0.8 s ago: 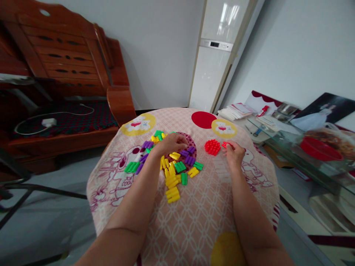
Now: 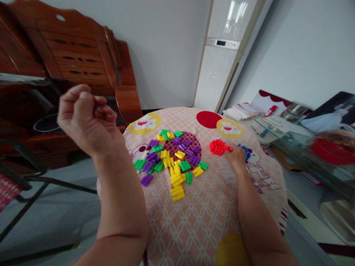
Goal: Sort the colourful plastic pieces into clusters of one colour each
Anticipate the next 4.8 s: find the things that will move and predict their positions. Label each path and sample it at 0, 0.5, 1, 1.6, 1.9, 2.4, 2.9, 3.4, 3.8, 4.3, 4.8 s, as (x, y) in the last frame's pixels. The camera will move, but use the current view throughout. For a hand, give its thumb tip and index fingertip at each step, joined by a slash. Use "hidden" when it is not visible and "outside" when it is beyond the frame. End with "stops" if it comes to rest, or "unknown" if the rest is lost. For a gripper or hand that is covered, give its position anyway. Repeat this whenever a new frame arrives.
yellow plastic block: (160, 137) (160, 137) (160, 137) (160, 137) (160, 137) (161, 137) (199, 141) (219, 161) (246, 159) (255, 167) (253, 167)
yellow plastic block: (180, 154) (180, 154) (180, 154) (180, 154) (180, 154) (180, 154) (180, 154) (180, 154) (180, 154) (180, 155) (193, 146)
left hand: (91, 100)/(85, 93) (99, 97)/(93, 91) (103, 97)/(97, 89) (111, 98)/(106, 91) (132, 102)/(131, 99) (162, 141)/(162, 137) (197, 141)/(199, 135) (217, 160)/(220, 159) (190, 145)/(190, 145) (179, 154)/(177, 153) (194, 147)/(193, 145)
right hand: (228, 150)/(226, 147) (230, 145)/(230, 142) (231, 145)/(230, 142) (228, 146)/(226, 145) (227, 146)/(225, 143) (218, 167)/(215, 168) (220, 164)/(217, 165) (219, 165)/(217, 165) (246, 163)/(245, 162) (255, 171)/(256, 171) (256, 165)/(257, 160)

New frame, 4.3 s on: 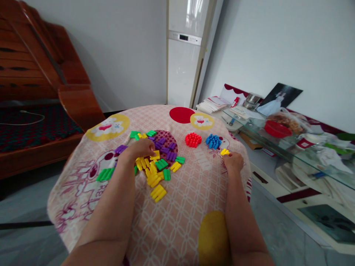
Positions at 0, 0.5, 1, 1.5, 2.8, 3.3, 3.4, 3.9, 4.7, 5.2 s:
yellow plastic block: (155, 155) (166, 144) (192, 157) (218, 150) hidden hidden hidden hidden hidden hidden
yellow plastic block: (142, 136) (142, 136) (142, 136) (142, 136) (144, 138) (170, 136) (184, 144) (199, 158) (219, 152) (221, 154)
left hand: (153, 154)/(151, 154) (167, 144)/(166, 143) (192, 154)/(193, 152) (187, 147)/(190, 146) (143, 143)/(145, 137) (168, 140)/(169, 139) (180, 147)/(183, 145) (192, 158)/(198, 159) (181, 140)/(181, 138) (145, 130)/(144, 127)
right hand: (226, 155)/(227, 155) (225, 150)/(226, 146) (195, 155)/(191, 152) (220, 151)/(219, 151) (210, 152)/(210, 155) (203, 153)/(203, 157) (201, 153)/(199, 158) (202, 153)/(200, 161) (223, 151)/(223, 152) (225, 155)/(225, 156)

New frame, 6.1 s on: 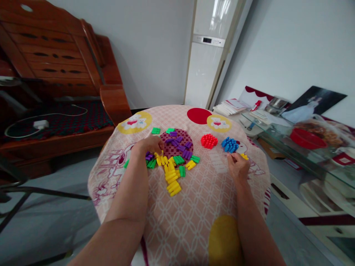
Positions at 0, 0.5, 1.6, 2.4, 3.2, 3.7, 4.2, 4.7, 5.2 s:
yellow plastic block: (159, 154) hidden (194, 152) (236, 157) (235, 161) hidden hidden hidden hidden
yellow plastic block: (172, 176) (172, 176) (172, 176) (172, 176) (172, 176) (172, 176) (173, 171) (182, 169) (214, 172)
right hand: (229, 155)/(229, 160) (215, 157)/(216, 163) (211, 158)/(209, 159) (236, 158)/(235, 160) (238, 157)/(240, 159) (212, 161)/(213, 165) (212, 161)/(212, 165) (217, 169)/(217, 175) (218, 173)/(216, 169)

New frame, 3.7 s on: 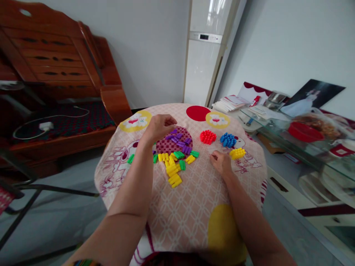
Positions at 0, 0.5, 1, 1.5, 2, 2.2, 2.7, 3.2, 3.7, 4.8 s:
yellow plastic block: (173, 169) (173, 165) (182, 163) (212, 165) (242, 159) (245, 156) (244, 157) hidden hidden hidden
yellow plastic block: (163, 157) (163, 157) (163, 157) (163, 157) (163, 157) (163, 157) (163, 157) (163, 157) (166, 157) (238, 156)
left hand: (176, 127)/(176, 125) (170, 171)/(174, 160) (182, 166)/(181, 161) (211, 169)/(212, 168) (210, 173)/(214, 170) (209, 173)/(214, 170) (209, 173)/(213, 170) (188, 158)/(192, 154) (164, 160)/(168, 152) (237, 160)/(235, 157)
right hand: (211, 156)/(211, 160) (210, 156)/(211, 160) (215, 163)/(215, 168) (216, 166)/(214, 163) (238, 160)/(238, 160) (243, 158)/(243, 158) (241, 158)/(241, 157) (245, 158)/(244, 155) (248, 159)/(244, 157) (252, 160)/(244, 157)

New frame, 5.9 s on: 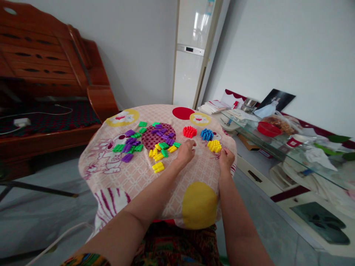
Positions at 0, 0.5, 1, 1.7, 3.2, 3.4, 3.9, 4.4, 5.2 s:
yellow plastic block: (172, 149) (185, 150) (198, 151) (213, 137) hidden hidden hidden hidden hidden
yellow plastic block: hidden hidden hidden hidden (152, 154) (154, 155) (157, 156) (162, 149) (211, 148)
left hand: (192, 151)/(195, 147) (171, 147)/(174, 144) (196, 154)/(199, 149) (210, 136)/(213, 135) unknown

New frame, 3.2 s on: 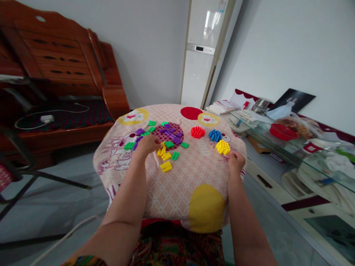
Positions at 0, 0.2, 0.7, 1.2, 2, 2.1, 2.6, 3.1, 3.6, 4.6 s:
yellow plastic block: (160, 153) (162, 154) (165, 155) (170, 148) (220, 149) (220, 150) hidden hidden hidden hidden
yellow plastic block: (166, 157) (166, 157) (166, 157) (166, 157) (166, 157) (166, 157) (166, 157) (171, 157) (208, 145) (218, 145)

